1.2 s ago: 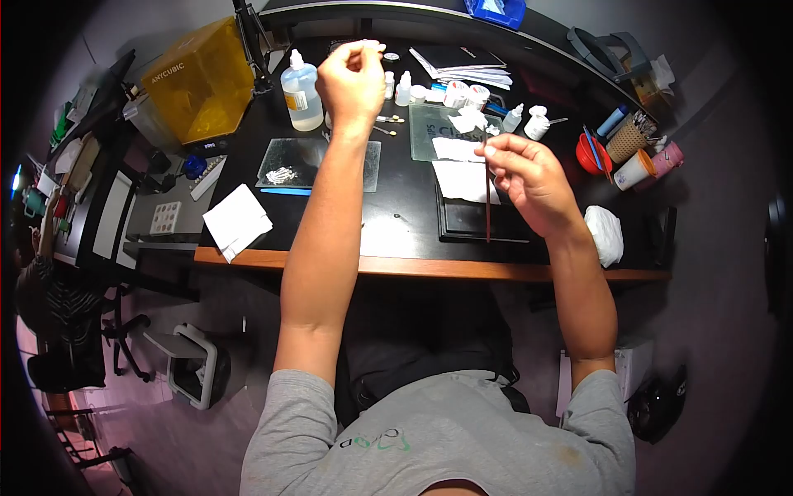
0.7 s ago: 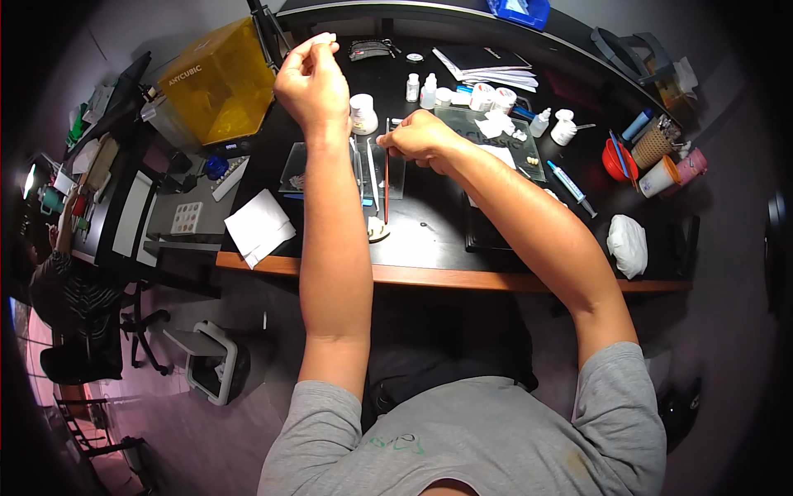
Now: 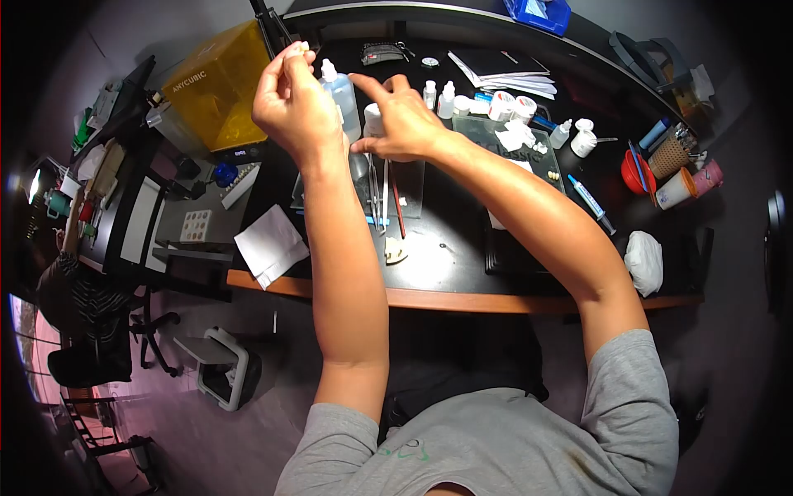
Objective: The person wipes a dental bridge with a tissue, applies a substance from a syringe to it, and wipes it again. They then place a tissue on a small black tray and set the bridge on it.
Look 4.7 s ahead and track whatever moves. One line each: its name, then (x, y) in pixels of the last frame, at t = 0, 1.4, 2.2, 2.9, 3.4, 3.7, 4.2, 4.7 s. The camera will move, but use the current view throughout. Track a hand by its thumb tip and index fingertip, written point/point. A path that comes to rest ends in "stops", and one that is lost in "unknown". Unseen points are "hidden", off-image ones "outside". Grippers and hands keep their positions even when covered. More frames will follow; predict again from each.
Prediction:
small white dental bridge: (304, 47) (324, 42) (331, 42) (411, 40) (423, 43) (427, 43) (430, 44) (469, 82)
small clear glass slab: (365, 186) (377, 183) (377, 149) (344, 139) stops
blue plastic spatula: (370, 221) (370, 221) (370, 221) (337, 223) (340, 235) (335, 214) (340, 145) (353, 142)
left hand: (294, 54)/(300, 45) (312, 49)/(317, 40) (322, 44)/(328, 35) (396, 37)/(401, 41) (409, 41)/(411, 44) (412, 40)/(414, 41) (414, 44)/(417, 51) (466, 78)/(462, 72)
right hand: (359, 148)/(355, 78) (417, 212)/(416, 177) (401, 148)/(393, 141) (362, 215)/(364, 200) (360, 224)/(365, 212) (363, 211)/(358, 197) (336, 147)/(351, 140) (551, 164)/(555, 159)

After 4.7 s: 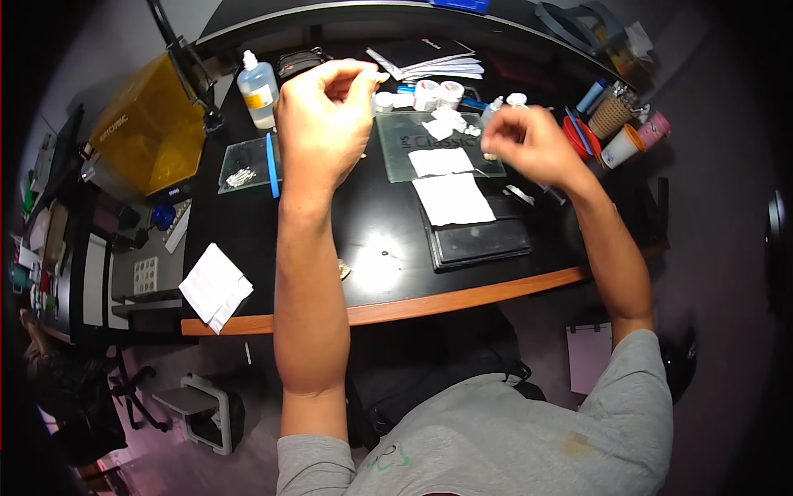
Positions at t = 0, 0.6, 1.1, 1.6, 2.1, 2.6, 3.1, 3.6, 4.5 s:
small white dental bridge: (382, 77) (392, 88) (444, 144) (488, 206) (484, 206) (417, 148) hidden hidden hidden
flat square white tissue: (454, 198) (454, 189) (566, 244) (547, 244) (568, 239) stops
thin black fine-tipped brush: (508, 186) (508, 186) (508, 186) (508, 186) (506, 201) (484, 213) (480, 221) (481, 216) (458, 251)
left hand: (378, 74)/(374, 68) (387, 85)/(384, 82) (437, 135)/(436, 135) (488, 197)/(487, 196) (485, 195)/(483, 196) (411, 142)/(404, 140) (412, 154)/(407, 151) (404, 174)/(404, 157) (220, 347)/(228, 348)
right hand: (485, 147)/(488, 141) (495, 195)/(493, 191) (589, 226)/(584, 229) (558, 215)/(559, 208) (545, 206)/(548, 205) (529, 228)/(532, 224) (524, 242)/(527, 240) (522, 237)/(525, 225) (478, 267)/(475, 262)

